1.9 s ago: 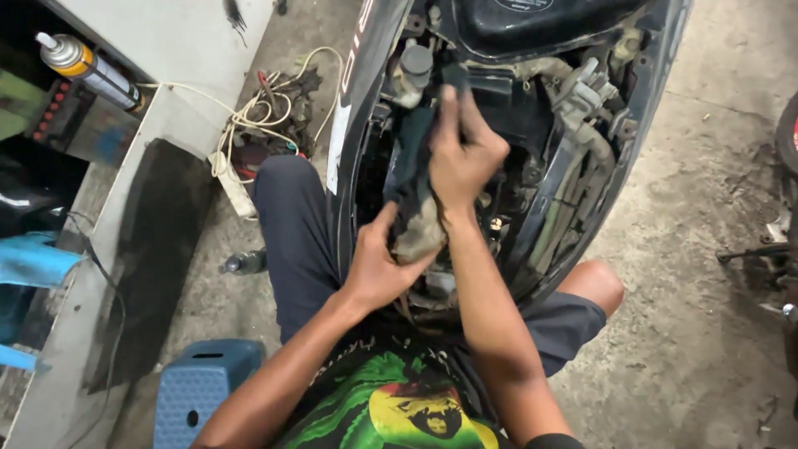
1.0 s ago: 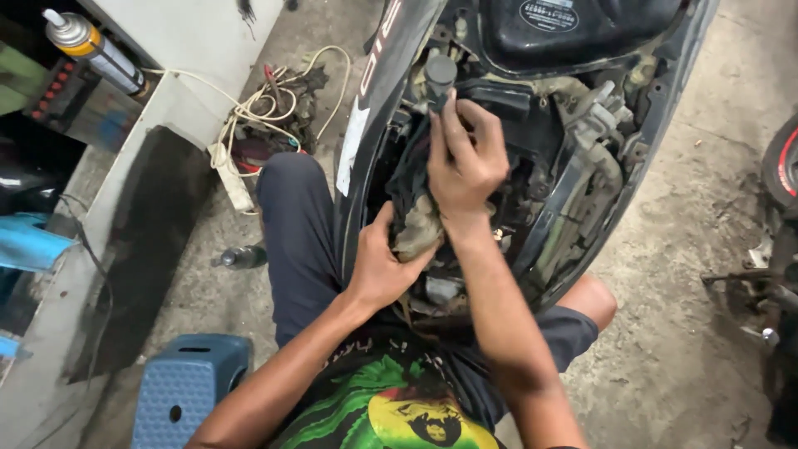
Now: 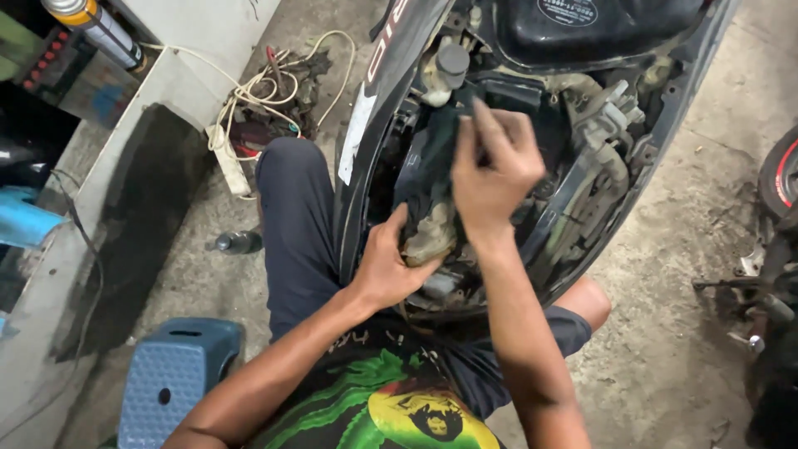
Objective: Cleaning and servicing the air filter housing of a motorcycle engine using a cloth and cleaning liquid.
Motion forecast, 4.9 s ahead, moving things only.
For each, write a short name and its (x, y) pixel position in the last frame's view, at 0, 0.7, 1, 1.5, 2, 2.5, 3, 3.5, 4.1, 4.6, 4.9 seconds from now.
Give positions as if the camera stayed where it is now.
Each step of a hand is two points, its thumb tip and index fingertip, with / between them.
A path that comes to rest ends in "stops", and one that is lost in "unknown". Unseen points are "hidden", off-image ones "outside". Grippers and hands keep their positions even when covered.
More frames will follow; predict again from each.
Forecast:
dirty dark green and tan cloth: (433, 175) (414, 188) (412, 186) (444, 163) (443, 152) (437, 153) (441, 158) (438, 160) (431, 159) (438, 162) (426, 161)
left hand: (445, 246)/(435, 210) (440, 241)/(423, 207) (438, 242)/(412, 196) (449, 222)/(435, 172) (459, 211)/(442, 159) (453, 209)/(438, 163) (457, 213)/(439, 164) (454, 213)/(437, 165) (446, 211)/(430, 164) (449, 215)/(437, 168) (444, 214)/(424, 168)
right hand: (472, 116)/(470, 101) (434, 127)/(440, 90) (430, 123)/(435, 73) (497, 111)/(509, 85) (470, 98)/(475, 19) (463, 93)/(477, 53) (456, 100)/(474, 9) (444, 99)/(479, 15) (447, 87)/(492, 41) (445, 103)/(465, 55) (453, 93)/(495, 59)

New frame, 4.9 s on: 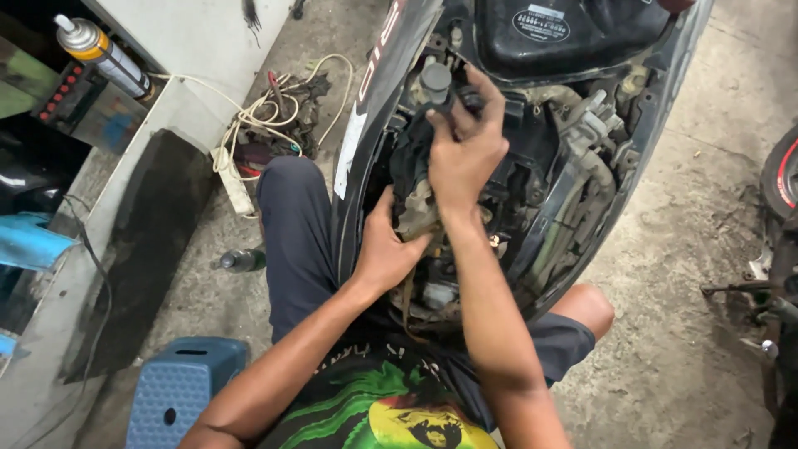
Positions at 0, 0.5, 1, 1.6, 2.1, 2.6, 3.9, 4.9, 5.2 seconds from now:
dirty dark green and tan cloth: (414, 172) (420, 175) (411, 173) (420, 172) (412, 173) (423, 186) (444, 232) (425, 197) (422, 197)
left hand: (434, 223)/(414, 179) (436, 224)/(422, 184) (432, 223)/(416, 183) (433, 222)/(415, 178) (433, 224)/(417, 179) (429, 241)/(423, 200) (460, 173)/(476, 170) (398, 90)/(407, 78) (399, 70)/(409, 71)
right hand: (436, 108)/(472, 75) (434, 116)/(460, 37) (427, 113)/(472, 62) (424, 115)/(446, 29) (426, 106)/(477, 66) (444, 155)/(474, 123) (503, 179)/(473, 147) (431, 130)/(433, 138) (424, 110)/(436, 147)

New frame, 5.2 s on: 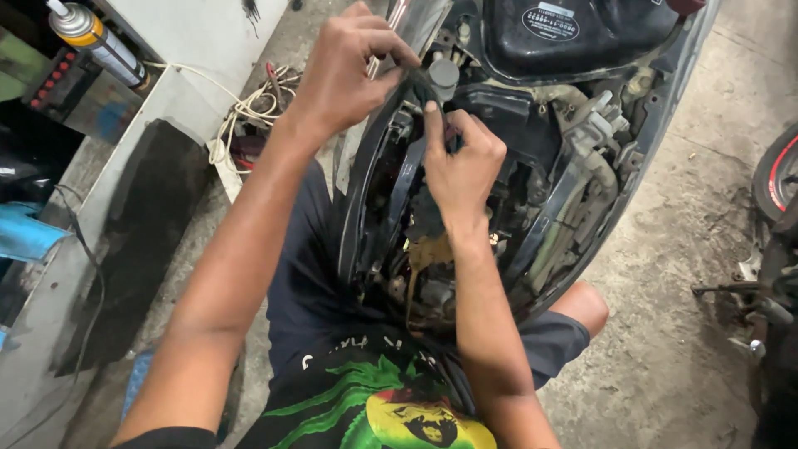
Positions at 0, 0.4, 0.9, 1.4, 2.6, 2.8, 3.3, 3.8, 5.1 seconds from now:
dirty dark green and tan cloth: (429, 193) (425, 197) (426, 197) (428, 202) (437, 196) (437, 193) (432, 195) (436, 197) (461, 181)
left hand: (408, 64)/(417, 65) (416, 66)/(418, 62) (394, 69)/(409, 59) (387, 129)/(417, 77) (412, 106)/(392, 110) (411, 108)/(406, 109) (403, 120)/(418, 96) (403, 116)/(392, 110) (449, 234)/(440, 177)
right hand: (433, 105)/(443, 142) (426, 99)/(445, 144) (421, 92)/(444, 140) (432, 110)/(443, 132) (450, 108)/(443, 91) (441, 96)/(444, 96) (443, 102)/(445, 113) (440, 104)/(449, 114) (488, 108)/(490, 94)

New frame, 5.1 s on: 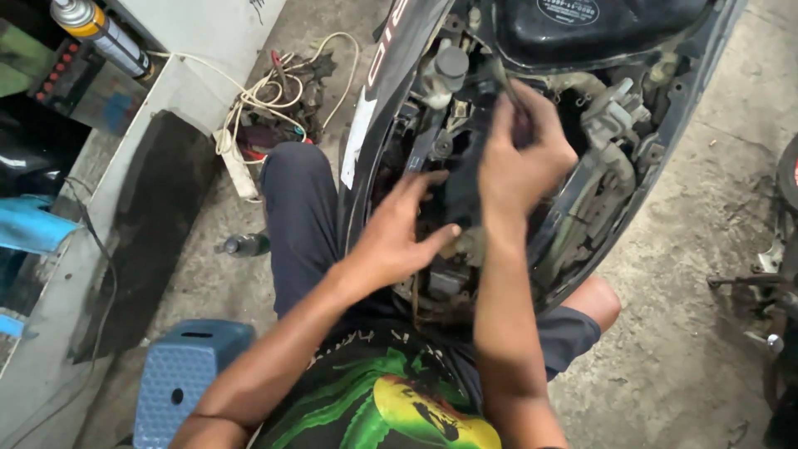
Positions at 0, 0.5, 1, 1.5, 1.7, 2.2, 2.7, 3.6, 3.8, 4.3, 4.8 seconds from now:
dirty dark green and tan cloth: (468, 181) (454, 216) (478, 209) (448, 232) (452, 234) (507, 236) (572, 196) (525, 221) (531, 205) (458, 244) (441, 242)
left hand: (454, 235)/(445, 176) (461, 234)/(461, 222) (485, 212)/(486, 207) (446, 236)/(452, 223) (453, 224)/(461, 215) (494, 272)/(488, 240) (586, 225)/(575, 225) (525, 264)/(510, 257) (526, 241)/(523, 223) (468, 289)/(470, 268) (454, 268)/(451, 247)
right hand: (497, 104)/(499, 89) (442, 147)/(435, 135) (513, 110)/(524, 82) (446, 133)/(452, 107) (453, 135)/(454, 114) (567, 153)/(566, 137) (644, 43)/(646, 72) (575, 78)/(565, 97) (618, 57)/(608, 82) (484, 144)/(485, 129) (435, 162)/(433, 144)

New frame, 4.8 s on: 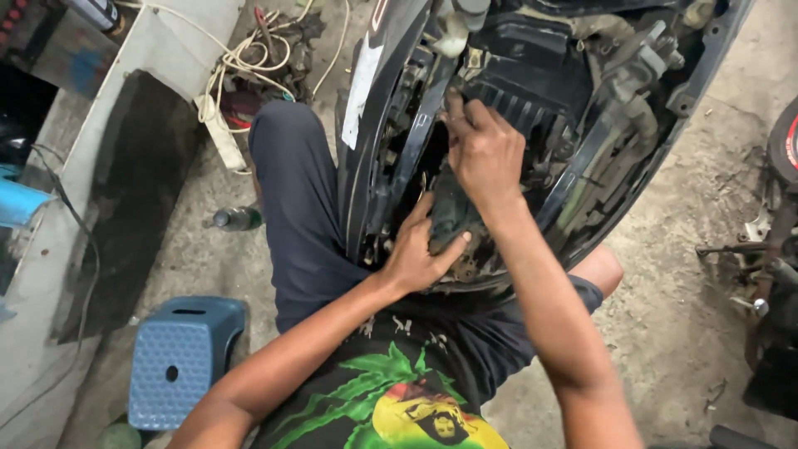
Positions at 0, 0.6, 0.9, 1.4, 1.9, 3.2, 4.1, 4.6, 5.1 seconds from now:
dirty dark green and tan cloth: (455, 206) (432, 190) (434, 193) (430, 215) (427, 215) (521, 194) (535, 210) (551, 202) (537, 162)
left hand: (469, 233)/(465, 212) (452, 212)/(443, 185) (453, 215)/(439, 179) (449, 236)/(450, 218) (450, 233)/(437, 198) (554, 200)/(543, 181) (547, 226)/(540, 202) (554, 200)/(559, 178) (547, 159)/(567, 137)
right hand: (450, 118)/(449, 98) (443, 94)/(445, 82) (438, 113)/(439, 92) (434, 158)/(430, 106) (436, 157)/(431, 112) (581, 159)/(564, 160) (616, 174)/(596, 176) (628, 165)/(640, 174) (572, 135)/(592, 133)

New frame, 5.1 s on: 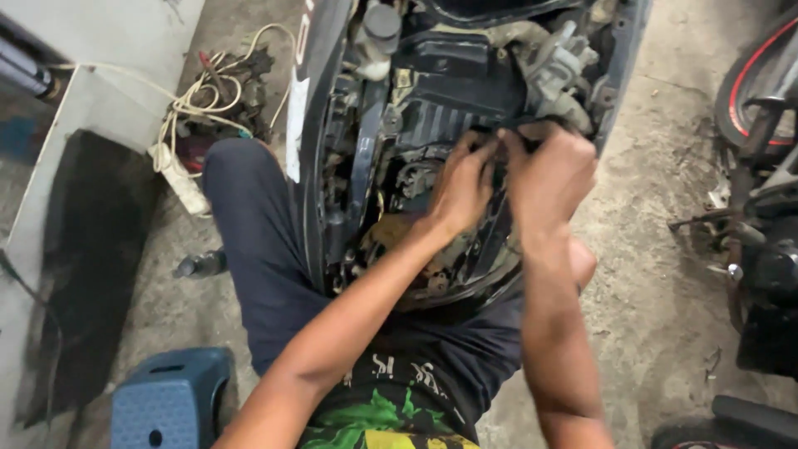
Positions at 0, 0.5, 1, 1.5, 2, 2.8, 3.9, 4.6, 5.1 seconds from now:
dirty dark green and tan cloth: (480, 168) (475, 170) (413, 158) (412, 161) (446, 149) (450, 161) (444, 157) (447, 161) (474, 125)
left hand: (490, 164)/(505, 141) (487, 161)/(500, 144) (416, 149)/(410, 110) (403, 148)/(414, 116) (445, 138)/(455, 94) (448, 138)/(468, 114) (446, 145)/(468, 124) (449, 142)/(467, 120) (467, 123)/(483, 96)
right hand: (508, 139)/(526, 134) (509, 137)/(522, 139) (426, 88)/(430, 82) (430, 83)/(434, 103) (471, 60)/(478, 46) (495, 67)/(497, 56) (476, 79)/(483, 74) (493, 75)/(488, 71) (513, 51)/(540, 37)

